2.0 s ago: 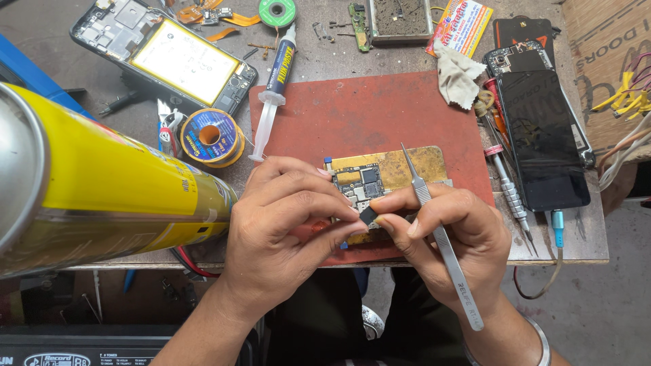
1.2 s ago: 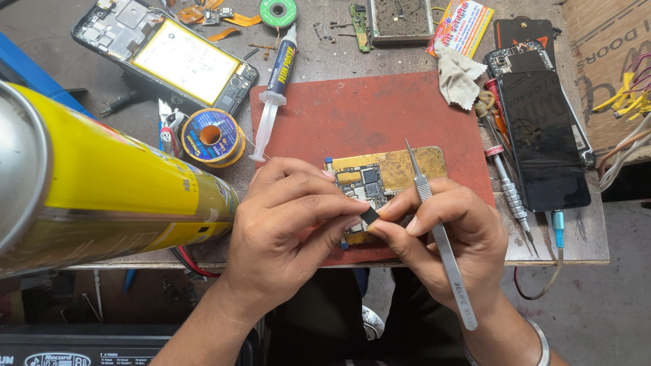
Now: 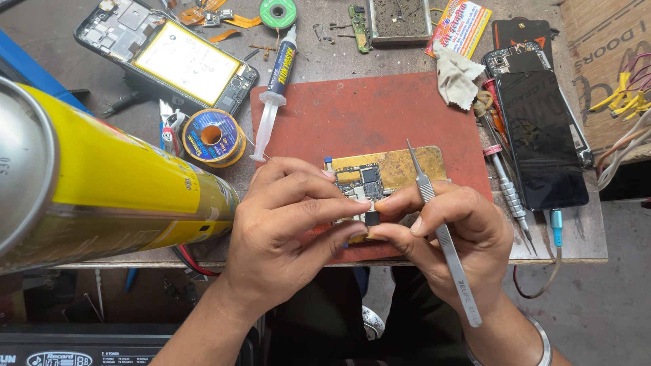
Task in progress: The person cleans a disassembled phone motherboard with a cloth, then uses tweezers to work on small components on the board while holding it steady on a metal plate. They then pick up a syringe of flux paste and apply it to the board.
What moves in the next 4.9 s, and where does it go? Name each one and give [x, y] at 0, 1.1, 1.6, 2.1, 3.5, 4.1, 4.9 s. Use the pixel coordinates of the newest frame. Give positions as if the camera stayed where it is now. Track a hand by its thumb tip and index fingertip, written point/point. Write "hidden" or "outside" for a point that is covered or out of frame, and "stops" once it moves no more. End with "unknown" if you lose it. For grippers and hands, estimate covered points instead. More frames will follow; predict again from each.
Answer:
metal tweezers: [444, 234] [447, 233] [448, 231] [499, 220] [432, 235] [473, 213] [510, 184]
small black chip: [371, 218] [369, 215] [369, 212] [368, 212] hidden [403, 200] [500, 182]
right hand: [383, 234]/[416, 223] [389, 229]/[424, 218] [391, 224]/[424, 217] [440, 203]/[480, 207] [379, 228]/[405, 220] [412, 217]/[448, 199] [504, 201]/[515, 185]

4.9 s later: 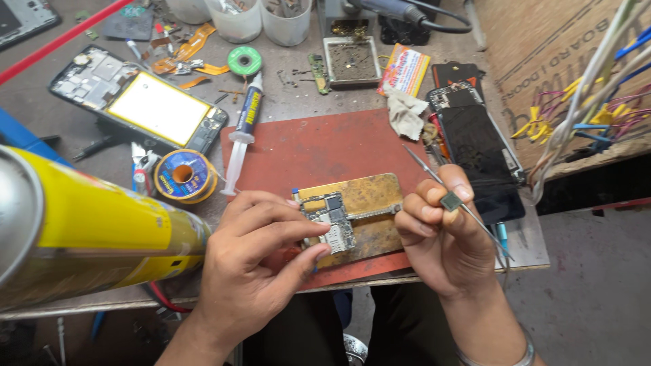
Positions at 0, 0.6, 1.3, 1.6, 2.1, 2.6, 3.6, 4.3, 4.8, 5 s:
metal tweezers: [460, 203] [430, 213] [398, 211] [389, 215] [389, 221] [426, 208] [440, 245] [438, 253] stops
small black chip: [451, 201] [365, 216] [344, 213] [341, 215] stops
left hand: [323, 250]/[319, 225] [328, 247]/[323, 221] [326, 241]/[323, 215] [324, 241]/[323, 214] [324, 240]/[322, 216] [327, 245]/[326, 215] [338, 252]/[326, 217] stops
right hand: [456, 219]/[465, 204] [380, 227]/[401, 212] [362, 222]/[366, 206] [353, 227]/[363, 209] [360, 228]/[363, 213] [385, 202]/[378, 186] [392, 228]/[386, 204] [386, 238]/[382, 223] stops

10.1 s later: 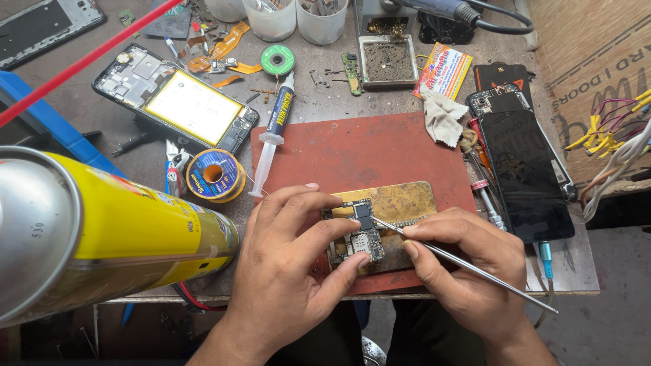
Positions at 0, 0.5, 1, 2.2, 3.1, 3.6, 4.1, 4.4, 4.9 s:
metal tweezers: [465, 264] [466, 265] [464, 265] [464, 266] [464, 264] [465, 264] [469, 246] [456, 234] [437, 202]
left hand: [361, 261]/[351, 227] [360, 260]/[348, 222] [362, 261]/[352, 224] [360, 261]/[355, 229] [360, 259]/[348, 221] [361, 259]/[348, 227] [350, 245]/[341, 212] [341, 225]/[331, 194] [327, 200]/[316, 185]
right hand: [410, 244]/[413, 229] [412, 246]/[412, 233] [411, 246]/[411, 231] [409, 246]/[413, 230] [410, 245]/[413, 228] [411, 245]/[414, 229] [425, 230]/[431, 208] [411, 218]/[415, 200] [399, 192]/[401, 177]

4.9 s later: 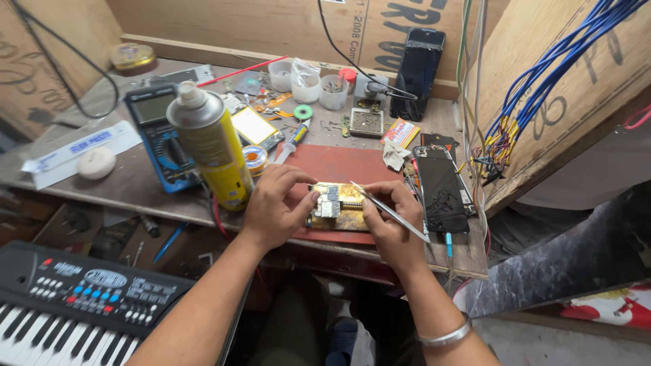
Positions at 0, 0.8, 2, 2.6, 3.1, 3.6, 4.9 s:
metal tweezers: [392, 212] [417, 198] [414, 200] [413, 205] [413, 208] [416, 213] [439, 198]
yellow spray can: [214, 147] [214, 147] [7, 122] [81, 128] [86, 136] stops
flux paste syringe: [292, 143] [292, 143] [292, 143] [292, 143] [292, 143] [300, 137] [289, 181]
left hand: [316, 194]/[311, 184] [269, 206]/[254, 194] [51, 72]/outside [137, 101]/outside [266, 159]/[262, 142] [304, 152]/[295, 128] [267, 211]/[277, 198]
right hand: [366, 200]/[369, 192] [391, 178]/[380, 172] [391, 175]/[378, 164] [387, 178]/[375, 167] [385, 185]/[380, 173] [392, 193]/[384, 183] [427, 182]/[415, 198]

